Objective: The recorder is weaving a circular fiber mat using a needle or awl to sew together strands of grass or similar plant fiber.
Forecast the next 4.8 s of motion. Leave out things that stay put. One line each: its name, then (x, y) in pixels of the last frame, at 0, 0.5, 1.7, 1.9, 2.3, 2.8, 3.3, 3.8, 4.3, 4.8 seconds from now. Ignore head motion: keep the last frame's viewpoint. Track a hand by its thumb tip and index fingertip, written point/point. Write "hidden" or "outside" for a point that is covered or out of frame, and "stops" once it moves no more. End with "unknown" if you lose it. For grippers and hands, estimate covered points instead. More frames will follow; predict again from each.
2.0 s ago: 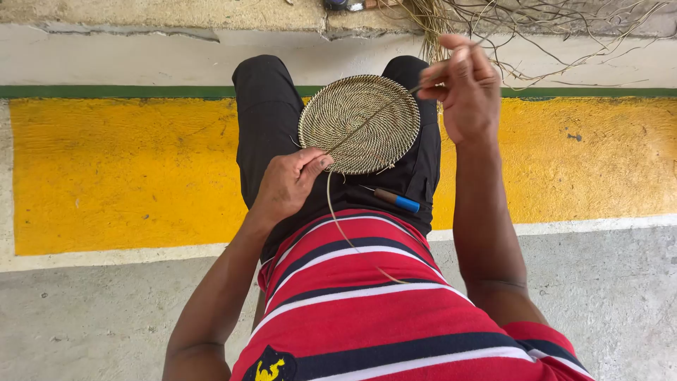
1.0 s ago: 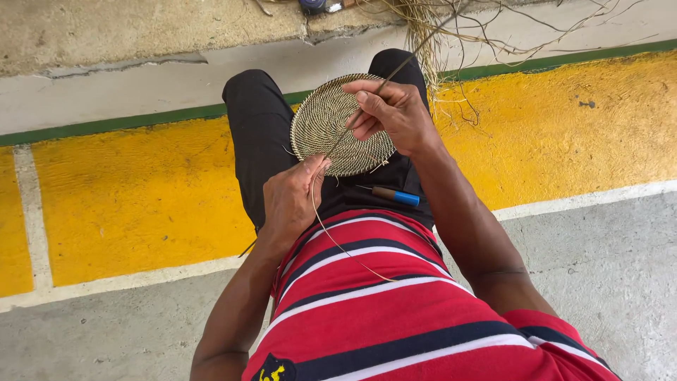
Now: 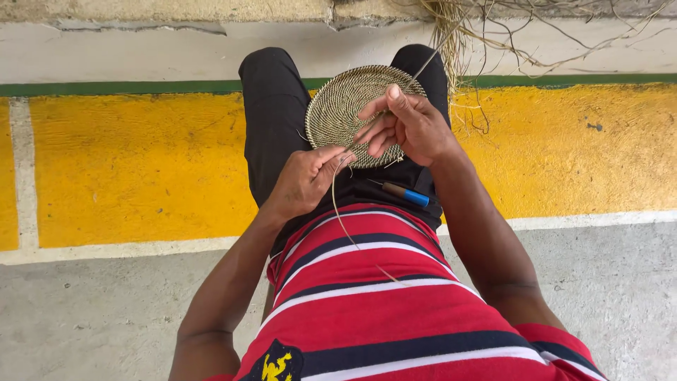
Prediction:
long plant fiber strand: (397, 99) (415, 88) (405, 96) (386, 111) (403, 92) (392, 87) (404, 92) (397, 92) (395, 69) (384, 77)
left hand: (341, 155)/(351, 149) (349, 161)/(358, 152) (362, 171)/(367, 171) (357, 177)/(362, 173) (351, 157)/(341, 152) (349, 160)/(341, 160) (335, 146)/(325, 141) (329, 131)/(322, 134) (324, 136)/(320, 129) (352, 134)/(350, 137)
right hand: (396, 90)/(368, 118) (446, 50)/(414, 72) (402, 105)/(379, 117) (393, 122)/(377, 135) (389, 102)/(382, 109) (393, 96)/(384, 108) (377, 101)/(372, 108) (372, 106)/(369, 111) (411, 49)/(403, 57) (359, 103)/(346, 89)

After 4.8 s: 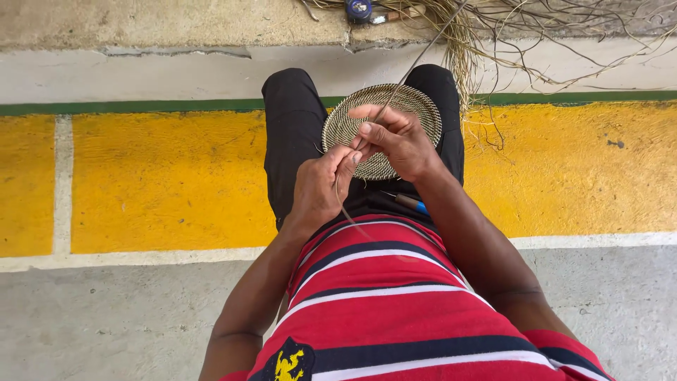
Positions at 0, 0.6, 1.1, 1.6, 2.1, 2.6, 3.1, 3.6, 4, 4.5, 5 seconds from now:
long plant fiber strand: (388, 102) (388, 103) (385, 100) (381, 96) (384, 97) (389, 106) (399, 102) (405, 112) (410, 105) (397, 138) (399, 118)
left hand: (358, 154)/(357, 157) (350, 161)/(351, 166) (346, 168)/(345, 175) (339, 172)/(338, 176) (337, 179)/(337, 183) (352, 160)/(353, 153) (348, 155)/(346, 145) (347, 167)/(350, 154) (335, 169)/(333, 161) (295, 155)/(299, 142) (335, 189)/(335, 182)
right hand: (366, 126)/(354, 113) (368, 122)/(351, 114) (373, 116)/(357, 108) (373, 112)/(361, 94) (391, 92)/(380, 89) (382, 114)/(371, 126) (395, 106)/(381, 112) (404, 110)/(392, 120) (434, 77)/(420, 83) (425, 98)/(407, 95) (463, 60)/(446, 60)

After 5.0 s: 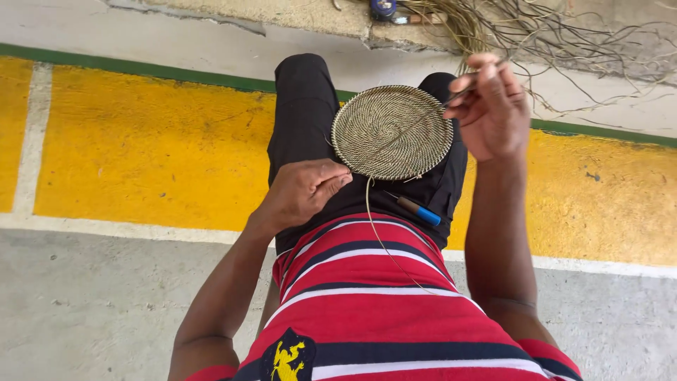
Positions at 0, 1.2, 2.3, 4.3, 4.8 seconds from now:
long plant fiber strand: (423, 117) (325, 150) (308, 177) (240, 180) (266, 178)
right hand: (493, 70)/(476, 67) (422, 51)/(404, 48) (485, 103)/(472, 105) unknown

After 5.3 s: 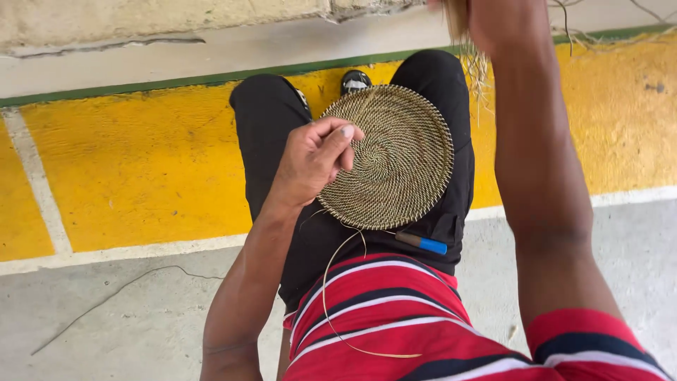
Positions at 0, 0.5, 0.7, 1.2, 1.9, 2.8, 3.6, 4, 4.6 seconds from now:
long plant fiber strand: (190, 274) (193, 272) (192, 266) (194, 266) (193, 272) (201, 263) (199, 288) (203, 269) (213, 271)
small knife with wooden handle: (457, 19) (394, 109) (392, 117) (381, 127) (378, 134) (390, 140) (382, 139) (377, 137) (387, 133)
left hand: (348, 130)/(360, 137) (368, 132)/(376, 139) (368, 137)/(376, 141) (364, 143)/(370, 145) (351, 152)/(357, 156) (358, 169)/(365, 169) (340, 161)/(345, 165) (347, 163)/(353, 161) (348, 174)/(354, 171)
right hand: outside (393, 118)/(395, 94) (388, 127)/(395, 103) (379, 133)/(383, 111) (373, 142)/(368, 118) (391, 150)/(395, 123) (385, 140)/(385, 101) (370, 147)/(374, 125) (387, 140)/(390, 119)

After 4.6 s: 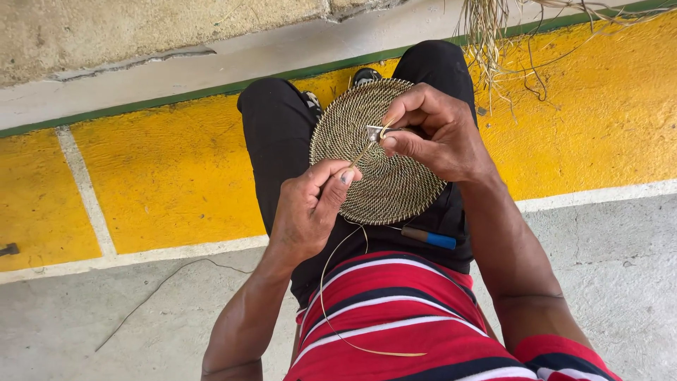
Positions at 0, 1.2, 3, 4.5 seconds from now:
round woven fiber mat: (380, 152) (380, 152) (344, 113) (348, 159)
long plant fiber strand: (220, 265) (202, 259) hidden (111, 151)
small knife with wooden handle: (387, 133) (395, 107) outside outside
thin pale sewing fiber: (323, 307) (323, 307) (361, 35) (300, 59)
left hand: (348, 174)/(356, 171) (312, 186)/(324, 185) outside (329, 150)/(329, 138)
right hand: (389, 140)/(392, 118) (410, 115)/(402, 101) (399, 121)/(403, 101) (386, 152)/(380, 135)

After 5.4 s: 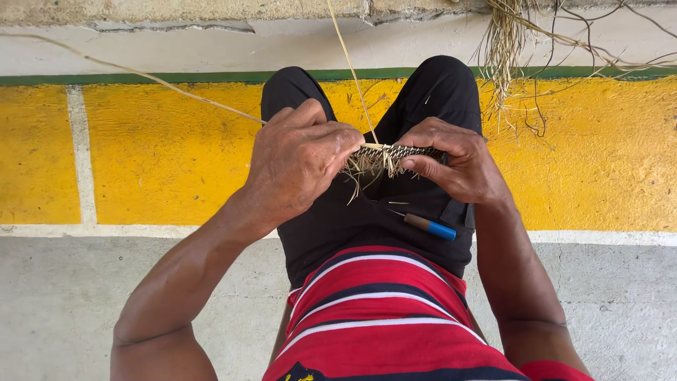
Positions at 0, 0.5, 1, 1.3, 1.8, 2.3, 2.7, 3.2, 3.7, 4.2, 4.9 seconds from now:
round woven fiber mat: (376, 160) (375, 159) (377, 157) (379, 155) (380, 155) (374, 149) (371, 149) (373, 145) (362, 141) stops
long plant fiber strand: (169, 86) (170, 85) (173, 92) (182, 90) (199, 94) (192, 76) (190, 62) (180, 75) (178, 79) (190, 75) (189, 77)
thin pale sewing fiber: (348, 61) (349, 62) (338, 65) (343, 65) (337, 65) (359, 66) (373, 57) (448, 47) (424, 55) (542, 101) (541, 98)
left hand: (358, 152)/(361, 138) (357, 152)/(360, 139) (352, 159)/(364, 144) (356, 157)/(371, 141) (371, 154)/(376, 137) (371, 140)/(373, 129) (373, 145)/(381, 128) (379, 136)/(395, 120) (368, 126)/(392, 112) (371, 124)/(393, 108) (373, 121)/(396, 104)
right hand: (406, 162)/(401, 148) (405, 165)/(401, 150) (404, 167)/(400, 151) (409, 165)/(403, 150) (409, 164)/(403, 148) (397, 116)/(392, 124) (388, 109)/(387, 121) (429, 84)/(433, 106) (463, 130)/(498, 105) (414, 143)/(420, 145) (417, 141)/(420, 140)

